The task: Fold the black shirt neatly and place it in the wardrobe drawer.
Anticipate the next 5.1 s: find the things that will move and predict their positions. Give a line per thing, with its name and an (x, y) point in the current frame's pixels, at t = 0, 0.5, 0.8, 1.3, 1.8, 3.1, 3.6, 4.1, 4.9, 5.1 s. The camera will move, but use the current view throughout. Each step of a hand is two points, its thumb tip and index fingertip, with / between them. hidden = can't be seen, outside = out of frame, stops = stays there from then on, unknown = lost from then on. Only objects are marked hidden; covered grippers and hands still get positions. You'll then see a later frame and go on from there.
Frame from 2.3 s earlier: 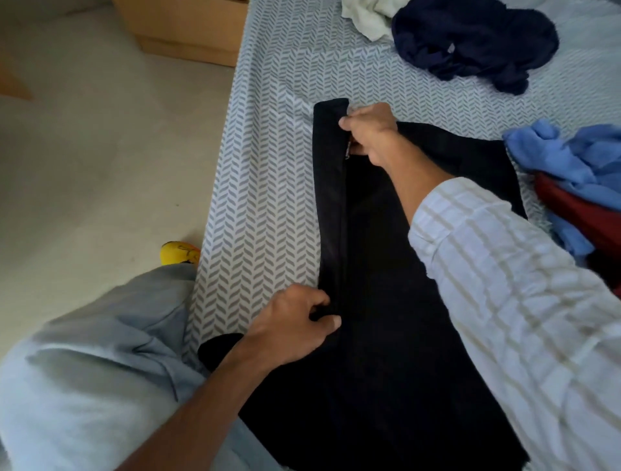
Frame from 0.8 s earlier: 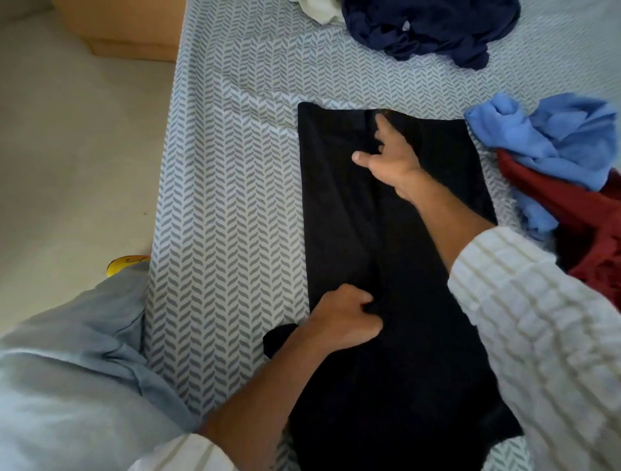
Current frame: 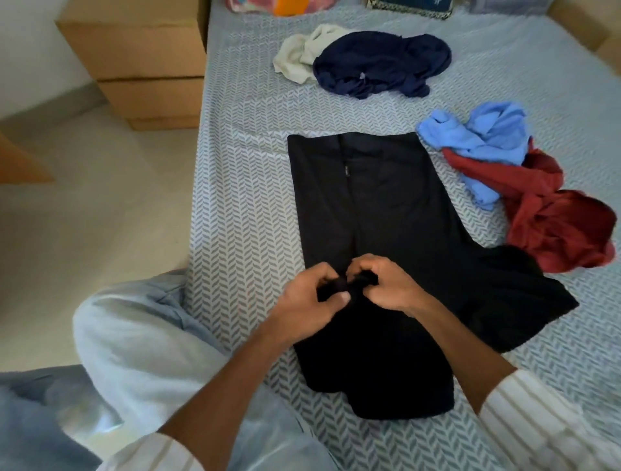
black polo shirt: (388, 253) (391, 265) (390, 265) (394, 267) (388, 267) (401, 268) (396, 270) (376, 270) (368, 270) (365, 266)
left hand: (346, 296)/(337, 291) (361, 350)/(351, 304) (330, 370)/(342, 322) (321, 369)/(352, 336) (328, 401)/(344, 350) (445, 314)/(452, 303) (415, 240)/(422, 271) (364, 291)/(364, 284) (341, 309)/(331, 297) (341, 281)/(322, 270)
right hand: (367, 292)/(345, 285) (387, 312)/(404, 299) (414, 294)/(410, 300) (419, 301)/(430, 297) (417, 321)/(429, 304) (557, 294)/(567, 294) (429, 300)/(435, 292) (380, 353)/(378, 315) (438, 361)/(418, 333) (422, 353)/(410, 328)

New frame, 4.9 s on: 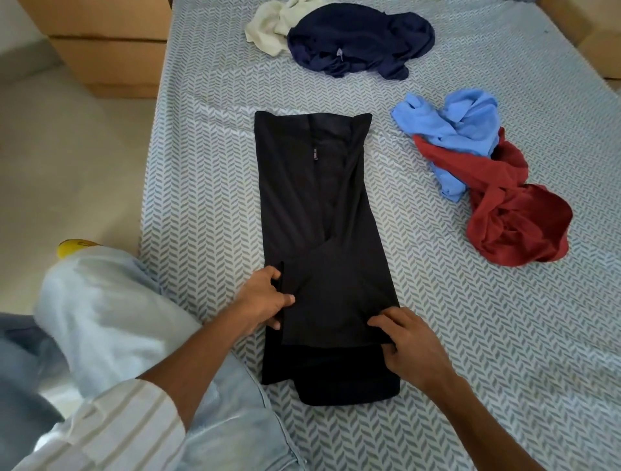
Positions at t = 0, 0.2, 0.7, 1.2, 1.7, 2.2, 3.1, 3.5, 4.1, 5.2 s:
left hand: (294, 297)/(286, 284) (297, 268)/(279, 256) (341, 235)/(332, 228) (339, 244)/(322, 235) (336, 244)/(320, 238) (333, 245)/(325, 242) (331, 247)/(316, 243) (336, 243)/(319, 242) (317, 274)/(293, 262) (289, 313)/(277, 291)
right hand: (389, 349)/(371, 322) (371, 343)/(363, 317) (340, 170)/(348, 166) (353, 152)/(379, 131) (330, 101)/(336, 111) (310, 117)/(319, 121) (309, 106)/(312, 120) (304, 153)/(306, 142) (326, 231)/(331, 202) (412, 341)/(403, 324)

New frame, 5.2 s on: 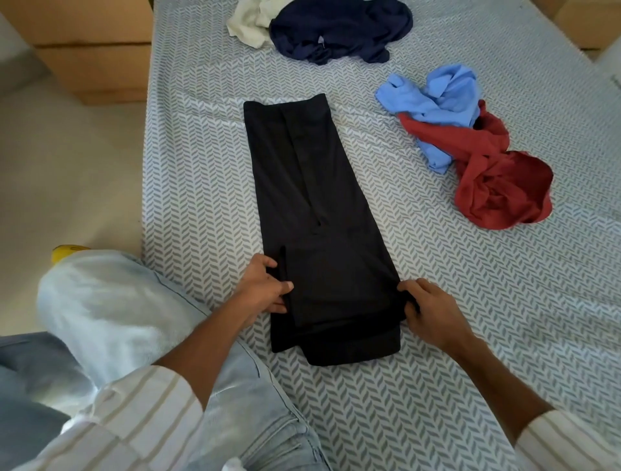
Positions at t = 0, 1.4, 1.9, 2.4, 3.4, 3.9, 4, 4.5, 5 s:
black polo shirt: (322, 238) (316, 224) (312, 217) (312, 214) (318, 214) (322, 232) (323, 235) (320, 240) (321, 241)
left hand: (291, 286)/(278, 267) (256, 159)/(248, 157) (258, 110)/(247, 111) (254, 103)/(244, 106) (260, 162)/(260, 149) (261, 187)/(262, 176) (259, 194)/(261, 183) (249, 149)/(246, 147) (258, 156)/(252, 153)
right hand: (410, 304)/(400, 289) (324, 139)/(329, 132) (314, 106)/(320, 106) (321, 95)/(327, 103) (352, 168)/(354, 156) (355, 179)/(355, 163) (357, 184)/(355, 164) (335, 145)/(341, 143) (339, 155)/(340, 151)

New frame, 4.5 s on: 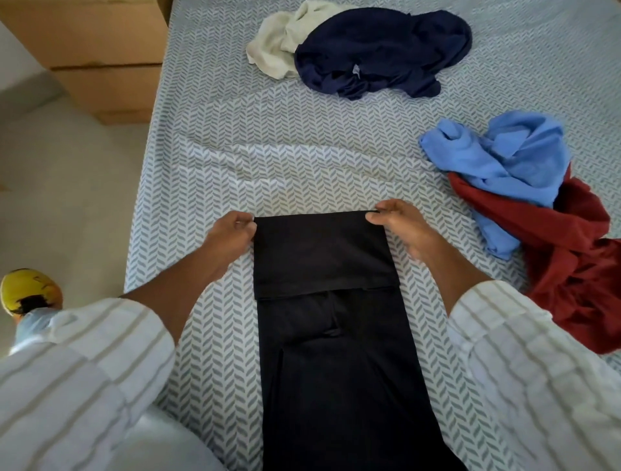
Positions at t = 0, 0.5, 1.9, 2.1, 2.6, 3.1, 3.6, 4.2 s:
black polo shirt: (337, 345) (338, 346) (342, 454) (342, 449) (349, 441) (352, 447) (262, 320) (264, 357)
left hand: (255, 221)/(254, 215) (267, 227)/(261, 221) outside outside (283, 392)/(267, 405) (309, 408)/(300, 385) (181, 346)/(180, 308) (175, 429)/(200, 412)
right hand: (364, 218)/(372, 210) (369, 228)/(370, 221) outside outside (393, 390)/(409, 386) (394, 421)/(391, 387) (346, 335)/(344, 294) (335, 397)/(318, 359)

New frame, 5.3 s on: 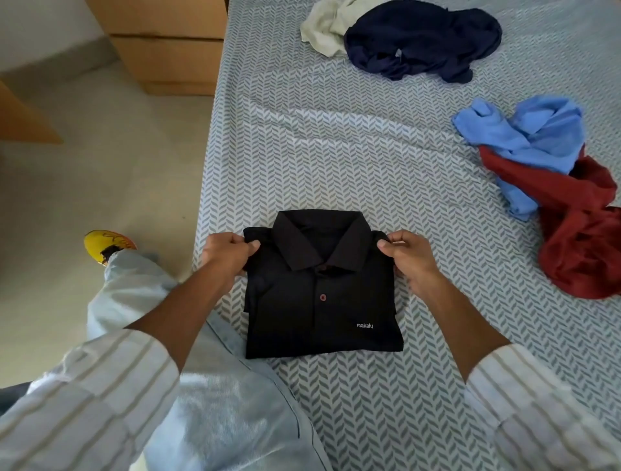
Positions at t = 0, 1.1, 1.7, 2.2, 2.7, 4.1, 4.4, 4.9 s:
black polo shirt: (322, 286) (324, 304) (325, 303) (325, 295) (290, 282) hidden hidden hidden
left hand: (257, 240)/(248, 246) (252, 357)/(249, 341) (288, 269)/(256, 277) (292, 266)/(284, 256) (225, 245)/(232, 219) outside unknown
right hand: (379, 242)/(382, 244) (387, 342)/(399, 365) (361, 267)/(370, 272) (363, 262)/(365, 258) (347, 222)/(341, 209) outside unknown

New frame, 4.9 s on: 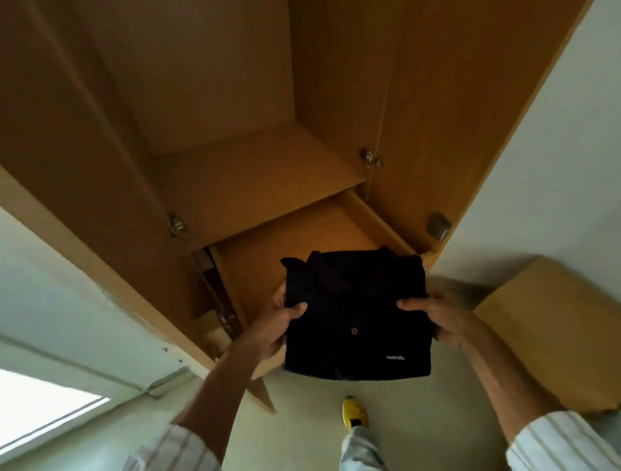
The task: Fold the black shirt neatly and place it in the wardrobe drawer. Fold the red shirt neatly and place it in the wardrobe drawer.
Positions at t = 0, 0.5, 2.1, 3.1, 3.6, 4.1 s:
black polo shirt: (356, 316) (306, 255) (289, 275) (278, 287) hidden hidden
left hand: (307, 308)/(304, 278) (261, 281)/(243, 264) (266, 317)/(260, 320) (392, 353)/(400, 350) outside outside
right hand: (394, 308)/(394, 286) (334, 254)/(317, 226) (327, 290)/(318, 284) (458, 422)/(467, 411) outside outside

